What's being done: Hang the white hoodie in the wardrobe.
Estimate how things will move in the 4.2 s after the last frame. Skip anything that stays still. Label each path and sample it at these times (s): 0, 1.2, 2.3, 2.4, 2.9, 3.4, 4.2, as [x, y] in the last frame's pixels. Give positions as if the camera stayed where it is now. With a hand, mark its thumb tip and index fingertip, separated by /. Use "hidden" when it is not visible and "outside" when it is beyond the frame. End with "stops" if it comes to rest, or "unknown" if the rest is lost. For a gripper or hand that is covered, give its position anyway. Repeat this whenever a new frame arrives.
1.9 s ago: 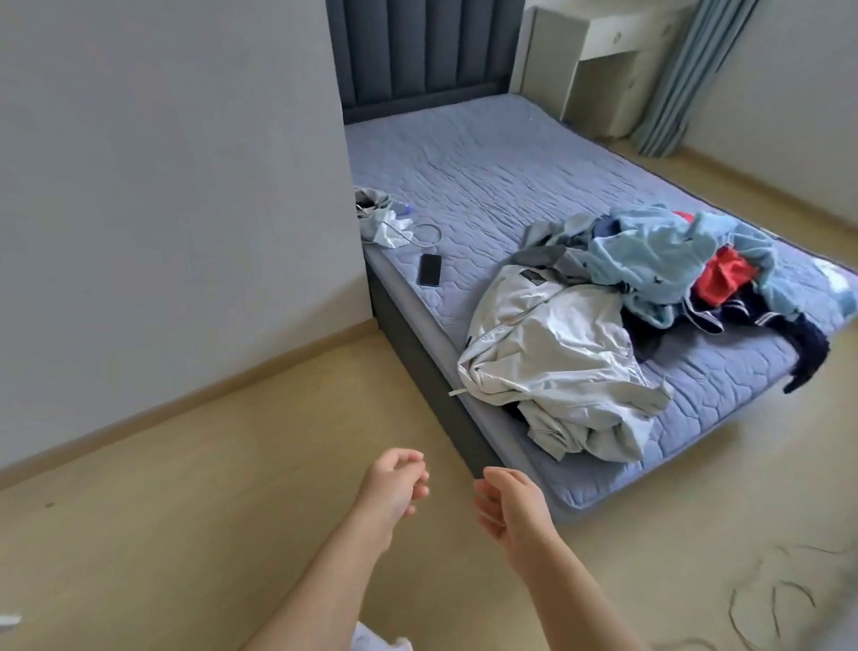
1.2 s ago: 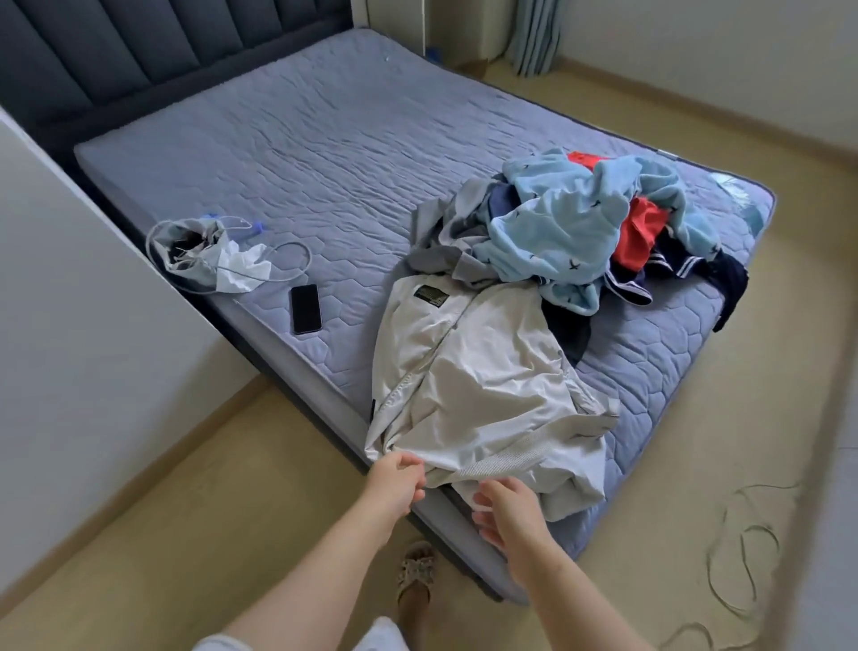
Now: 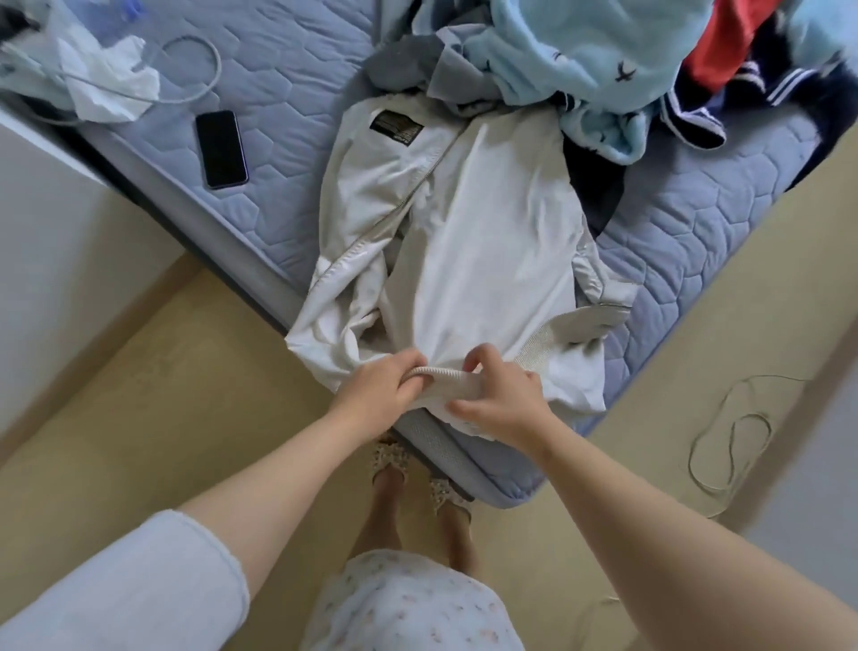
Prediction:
white hoodie with black lettering: [463, 262] [519, 264] [438, 327] [462, 294] hidden [338, 73] hidden

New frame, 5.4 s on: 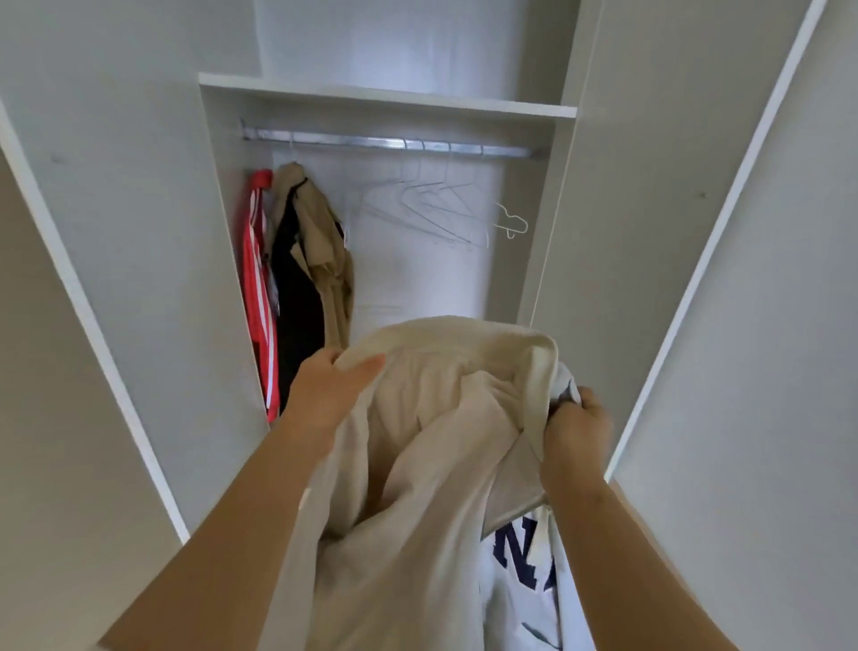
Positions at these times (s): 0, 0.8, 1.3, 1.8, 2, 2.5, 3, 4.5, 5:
white hoodie with black lettering: [429, 490] [351, 295] [311, 266] [325, 246] [335, 244] [355, 239] [345, 238] [341, 237] [329, 256]
white wire hanger: hidden [340, 193] [340, 193] [346, 190] [351, 190] [356, 202] [351, 194] [357, 190] [347, 194]
grey-white wire hanger: hidden [353, 201] [353, 201] [353, 201] [358, 194] [367, 195] [388, 196] stops
left hand: [379, 351]/[362, 352] [292, 237]/[299, 234] [266, 195]/[272, 196] [282, 183]/[289, 183] [293, 182]/[299, 183] [317, 182]/[322, 180] [305, 184]/[311, 182] [306, 180]/[310, 179] [293, 194]/[296, 190]
right hand: [561, 427]/[550, 410] [400, 289]/[395, 281] [357, 262]/[344, 252] [334, 225]/[346, 212] [351, 224]/[351, 224] [376, 222]/[371, 225] [355, 219]/[354, 215] [371, 202]/[370, 204] [356, 220]/[356, 222]

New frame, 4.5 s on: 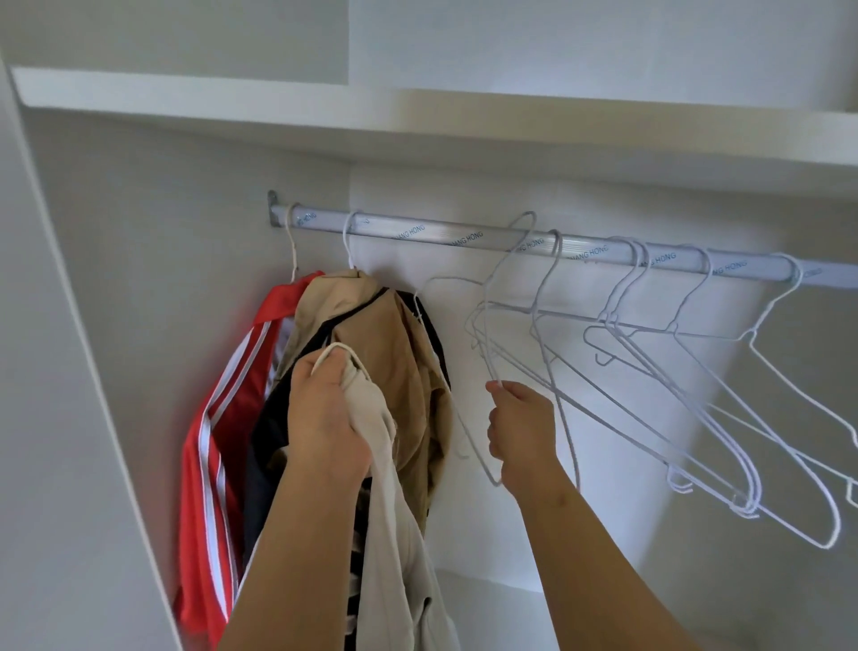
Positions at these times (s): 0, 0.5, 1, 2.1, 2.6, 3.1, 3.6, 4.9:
white hoodie with black lettering: [389, 530] [339, 594] outside outside outside outside outside outside
white wire hanger: [463, 356] [433, 382] [374, 502] outside outside outside outside [597, 613]
left hand: [334, 346]/[338, 350] [293, 381]/[299, 374] [279, 483]/[302, 489] [457, 587]/outside [349, 585]/[346, 557] [306, 443]/[298, 443] [459, 514]/[442, 558] [467, 533]/[469, 511]
right hand: [492, 386]/[487, 397] [443, 451]/[441, 469] outside outside outside outside outside outside

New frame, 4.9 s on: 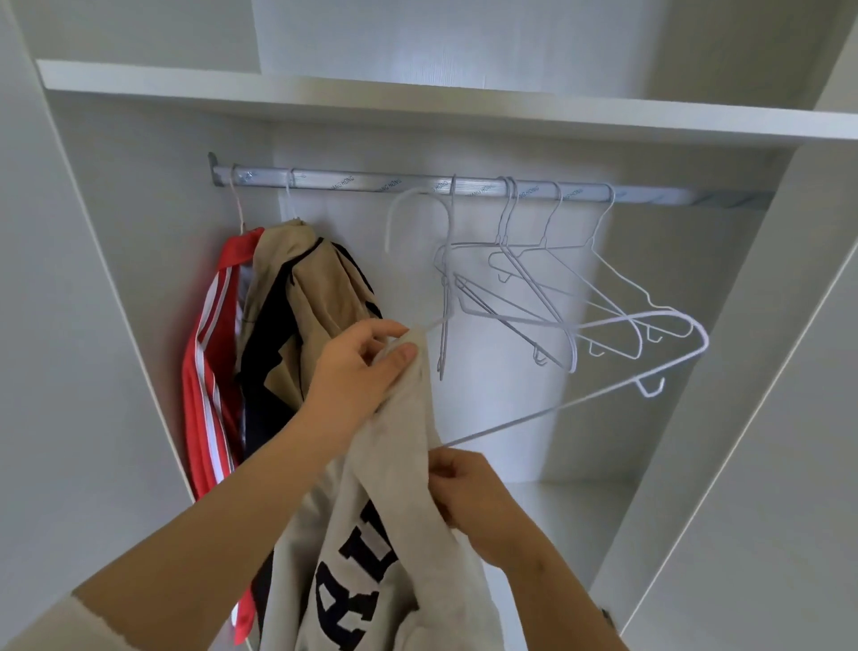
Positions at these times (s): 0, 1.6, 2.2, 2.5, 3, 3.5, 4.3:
white hoodie with black lettering: [395, 517] [346, 500] [335, 501] [340, 512] [354, 528] [418, 549] [474, 579]
white wire hanger: [483, 369] [453, 367] [412, 391] [416, 408] [379, 419] [418, 459] [505, 419]
left hand: [412, 341]/[411, 330] [359, 328]/[369, 312] [316, 335]/[325, 310] [321, 340]/[316, 333] [297, 352]/[278, 351] [347, 415]/[325, 411] [434, 403]/[423, 407]
right hand: [414, 483]/[394, 479] [378, 455]/[385, 463] [405, 450]/[418, 463] [444, 478]/[449, 476] [489, 462]/[478, 473] [552, 458]/[555, 479] [525, 452]/[544, 484]

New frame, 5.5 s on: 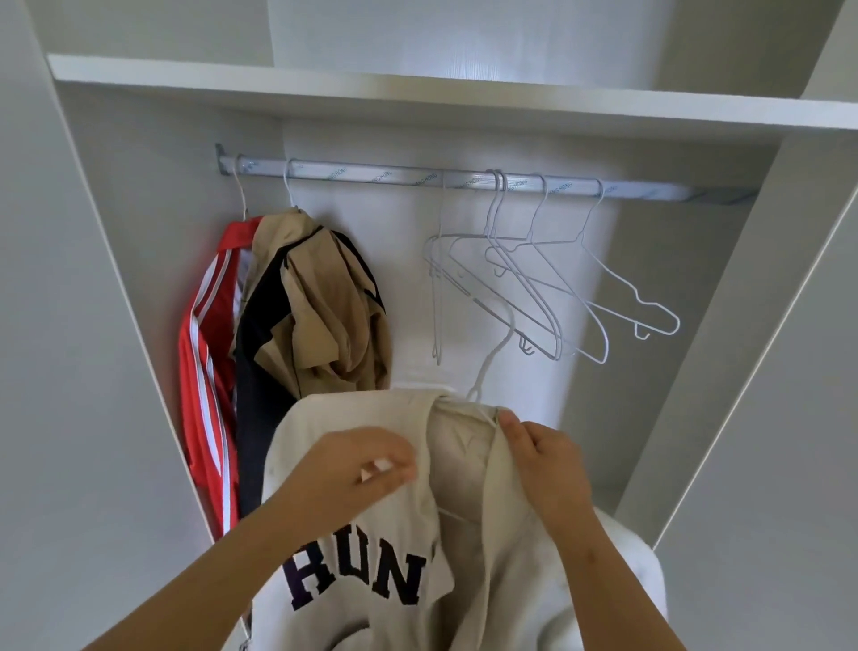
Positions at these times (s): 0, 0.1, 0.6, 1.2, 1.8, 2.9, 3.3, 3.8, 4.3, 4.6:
white hoodie with black lettering: [442, 537] [441, 544] [451, 567] [448, 582] [456, 585] [447, 540] [441, 539] [433, 482] [373, 334] [354, 299]
white wire hanger: [476, 396] [465, 413] [471, 430] [475, 470] [480, 476] [480, 401] [470, 420] [409, 345] [385, 184] [360, 161]
left hand: [417, 465]/[429, 462] [414, 411]/[414, 390] [447, 427]/[449, 411] [440, 436]/[452, 422] [433, 453]/[436, 446] [441, 410]/[433, 391] [377, 407]/[382, 406] [353, 365]/[357, 364] [329, 253]/[336, 251] [318, 228]/[325, 227]
right hand: [500, 408]/[527, 463] [498, 407]/[508, 465] [489, 439]/[478, 424] [499, 425]/[503, 479] [496, 441]/[518, 488] [503, 399]/[531, 459] [495, 426]/[494, 471] [429, 402]/[426, 407] [382, 254]/[380, 251] [362, 228]/[358, 230]

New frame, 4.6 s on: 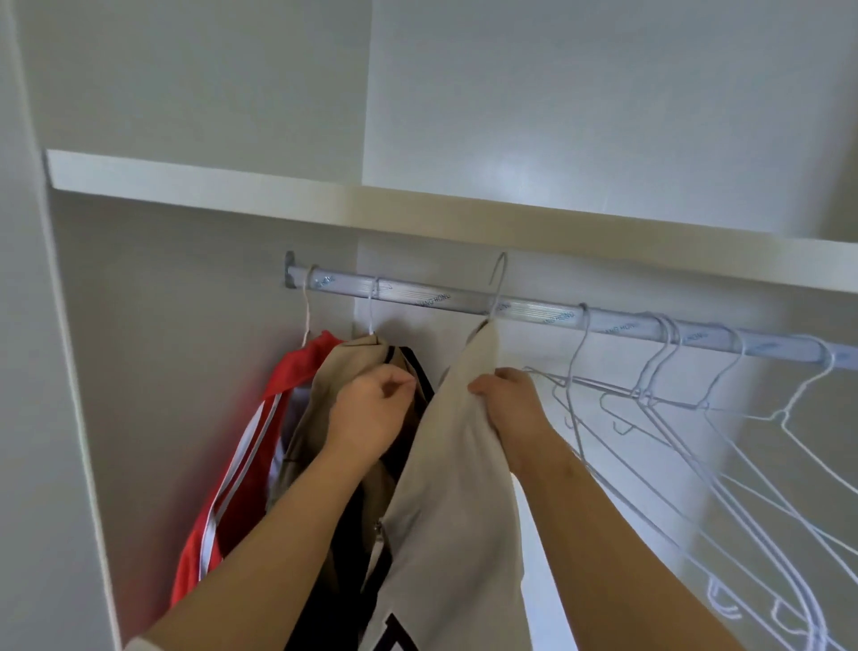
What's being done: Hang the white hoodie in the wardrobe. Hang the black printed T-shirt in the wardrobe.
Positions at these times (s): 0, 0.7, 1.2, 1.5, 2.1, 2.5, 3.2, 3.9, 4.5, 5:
white hoodie with black lettering: [456, 510] [418, 538] [403, 558] [407, 577] outside outside outside hidden hidden hidden
white wire hanger: [495, 306] [453, 339] [448, 343] [452, 345] [468, 367] hidden hidden hidden hidden hidden
left hand: [407, 380]/[419, 381] [346, 465]/[347, 420] [331, 470]/[332, 427] [344, 485]/[333, 446] outside outside unknown
right hand: [473, 388]/[464, 387] [433, 435]/[451, 408] [408, 468]/[428, 427] [405, 471]/[430, 434] outside outside unknown

